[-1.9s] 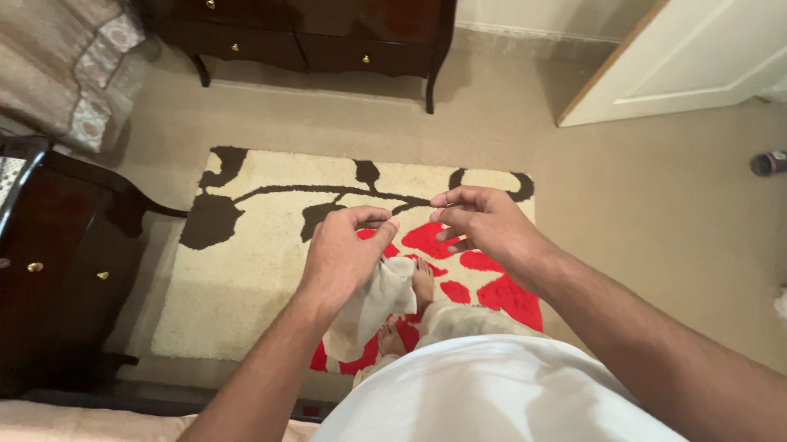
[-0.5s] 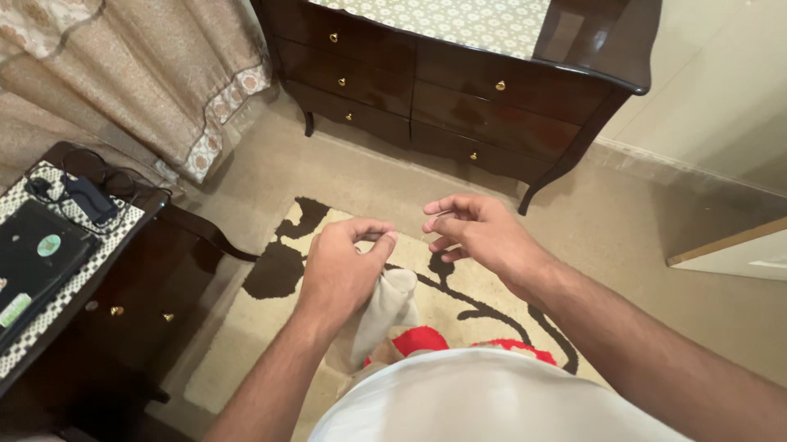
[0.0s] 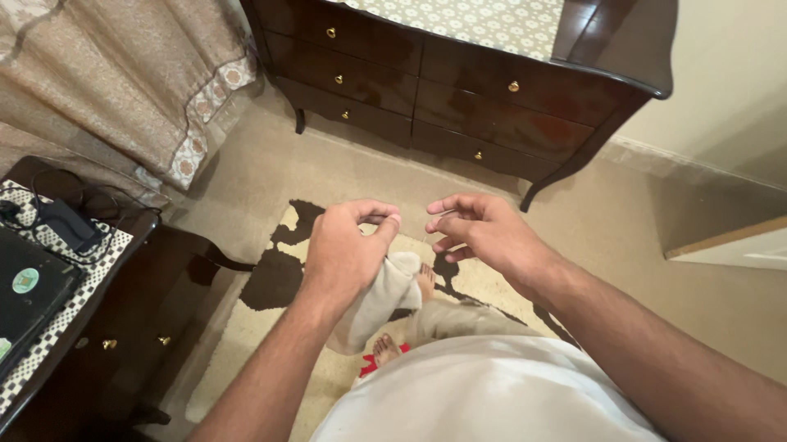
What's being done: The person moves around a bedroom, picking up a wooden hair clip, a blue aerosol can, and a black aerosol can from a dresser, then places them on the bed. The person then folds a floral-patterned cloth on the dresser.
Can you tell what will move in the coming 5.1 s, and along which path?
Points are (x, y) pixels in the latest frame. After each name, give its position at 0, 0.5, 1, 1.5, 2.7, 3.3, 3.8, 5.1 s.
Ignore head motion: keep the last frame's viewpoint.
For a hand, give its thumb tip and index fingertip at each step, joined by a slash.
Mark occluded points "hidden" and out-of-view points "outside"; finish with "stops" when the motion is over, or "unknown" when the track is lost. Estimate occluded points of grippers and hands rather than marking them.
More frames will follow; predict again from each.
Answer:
beige cloth: (382, 297) (368, 201) (343, 131) (279, 68) (222, 25) (105, 25) (64, 5) outside
left hand: (394, 217)/(392, 211) (374, 134)/(374, 135) (341, 71)/(340, 74) (278, 18)/(280, 22) outside outside outside outside
right hand: (441, 222)/(429, 214) (414, 131)/(403, 132) (363, 71)/(356, 76) (298, 20)/(295, 27) outside outside outside outside

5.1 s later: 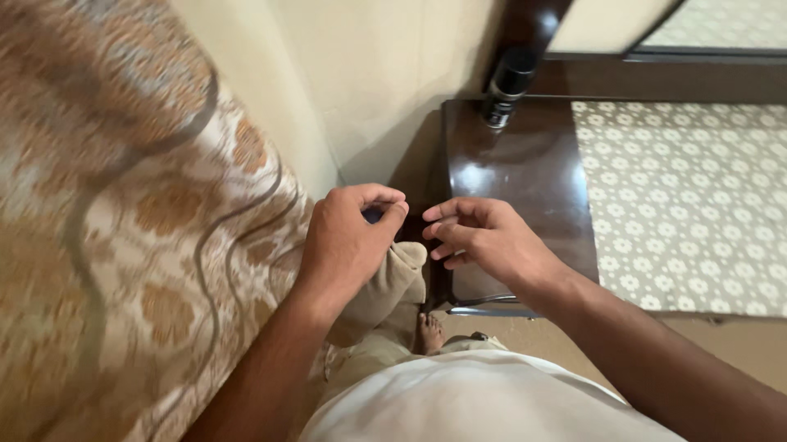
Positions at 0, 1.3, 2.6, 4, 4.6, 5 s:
beige cloth: (385, 286) (353, 153) (357, 178) (362, 181) (363, 172) (362, 188)
black aerosol can: (508, 86) (508, 86) (414, 157) (426, 179) (445, 202) (460, 253)
left hand: (401, 205)/(396, 200) (404, 88)/(407, 85) (399, 134)/(389, 105) (403, 143)/(406, 122) (412, 148)/(425, 127) (423, 191)/(453, 173)
right hand: (439, 228)/(425, 222) (427, 135)/(423, 136) (421, 148)/(444, 134) (408, 151)/(440, 129) (414, 155)/(456, 138) (421, 200)/(475, 190)

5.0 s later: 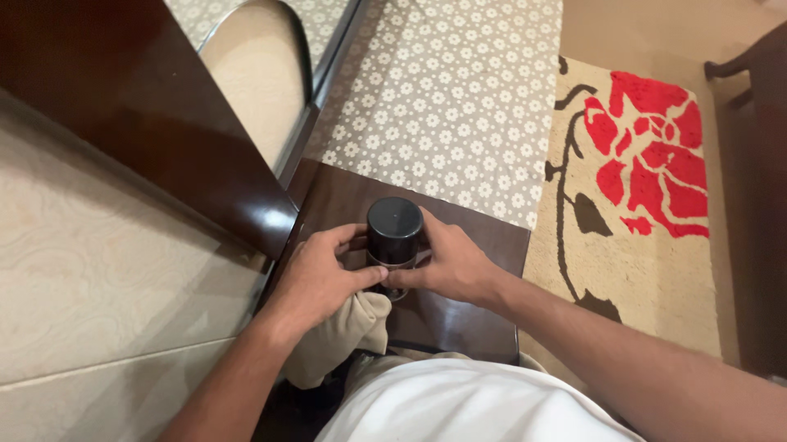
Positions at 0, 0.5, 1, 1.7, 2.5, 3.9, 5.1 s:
beige cloth: (341, 334) (391, 340) (429, 348) (498, 368) outside outside outside
black aerosol can: (395, 239) (466, 258) (518, 276) (622, 343) outside outside outside
left hand: (382, 276)/(372, 232) (443, 287)/(435, 238) (489, 303)/(482, 251) (580, 352)/(586, 306) outside outside outside
right hand: (388, 281)/(396, 220) (448, 295)/(458, 239) (491, 313)/(504, 257) (569, 362)/(596, 315) outside outside outside

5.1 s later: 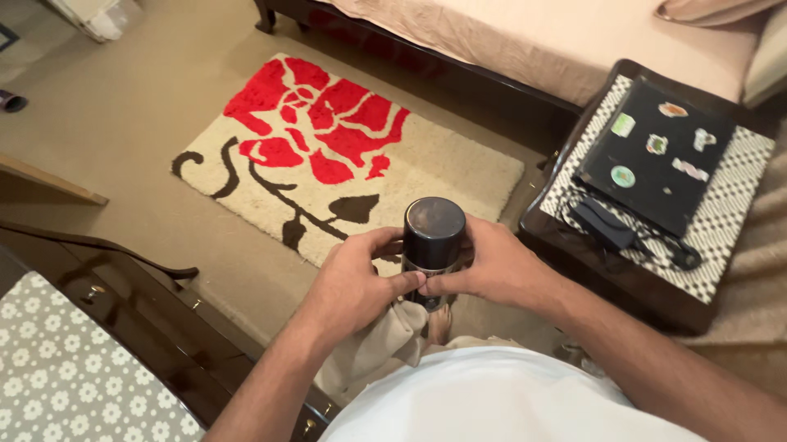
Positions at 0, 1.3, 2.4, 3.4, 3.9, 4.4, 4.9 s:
beige cloth: (379, 341) (310, 63) outside outside outside outside outside
black aerosol can: (433, 247) (348, 12) outside outside outside outside outside
left hand: (421, 278)/(410, 233) (334, 26)/(337, 8) outside outside outside outside outside
right hand: (425, 293)/(427, 237) (340, 31)/(346, 15) outside outside outside outside outside

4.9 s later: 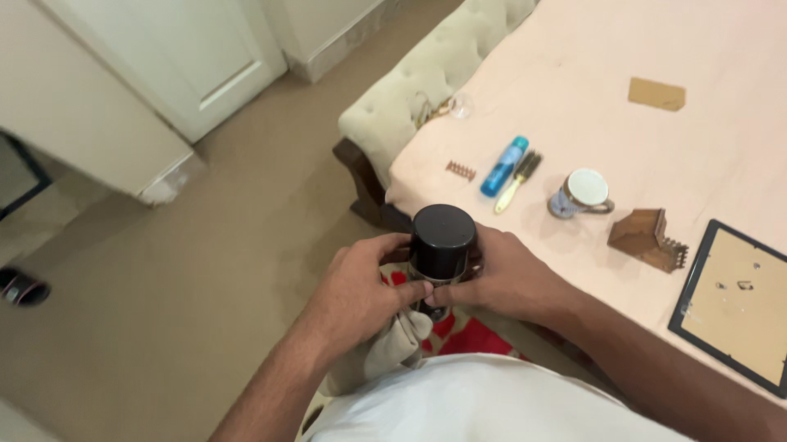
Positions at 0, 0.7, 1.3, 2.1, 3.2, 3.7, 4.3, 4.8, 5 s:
beige cloth: (385, 347) (346, 181) (418, 99) (455, 63) (445, 127) (449, 132) (450, 128) stops
black aerosol can: (440, 255) (412, 140) (475, 65) (513, 47) (488, 118) stops
left hand: (425, 288)/(415, 235) (385, 148)/(399, 125) (457, 68)/(463, 51) (500, 40)/(506, 29) (470, 110)/(478, 106) (473, 114)/(478, 110) (483, 107)/(482, 108) (483, 106)/(481, 109) (485, 102)/(476, 105)
right hand: (428, 302)/(430, 248) (390, 158)/(403, 135) (461, 78)/(470, 56) (500, 54)/(514, 43) (488, 115)/(492, 105) (493, 107)/(497, 111) (497, 104)/(498, 112) (496, 101)/(497, 112) (496, 97)/(504, 111)

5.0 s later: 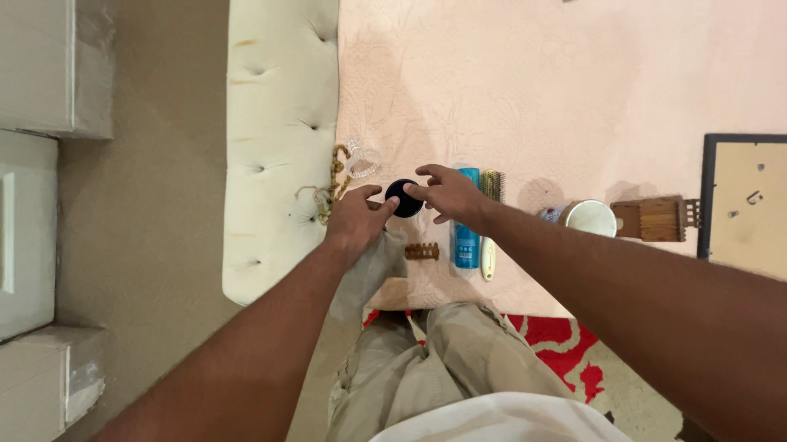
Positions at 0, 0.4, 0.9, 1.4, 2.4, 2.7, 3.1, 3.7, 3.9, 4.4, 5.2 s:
beige cloth: (369, 270) (355, 289) (355, 356) (358, 421) outside outside outside outside outside outside outside
black aerosol can: (405, 198) (394, 212) (394, 212) (394, 212) (394, 212) (394, 212) (394, 212) hidden hidden hidden hidden
left hand: (395, 202)/(376, 190) (381, 215)/(366, 205) (385, 270)/(370, 239) (414, 326)/(403, 276) outside/(714, 386) outside outside outside outside outside outside
right hand: (407, 187)/(421, 173) (406, 197)/(425, 174) (448, 231)/(469, 190) (509, 314)/(516, 258) outside/(786, 392) outside outside outside outside outside outside

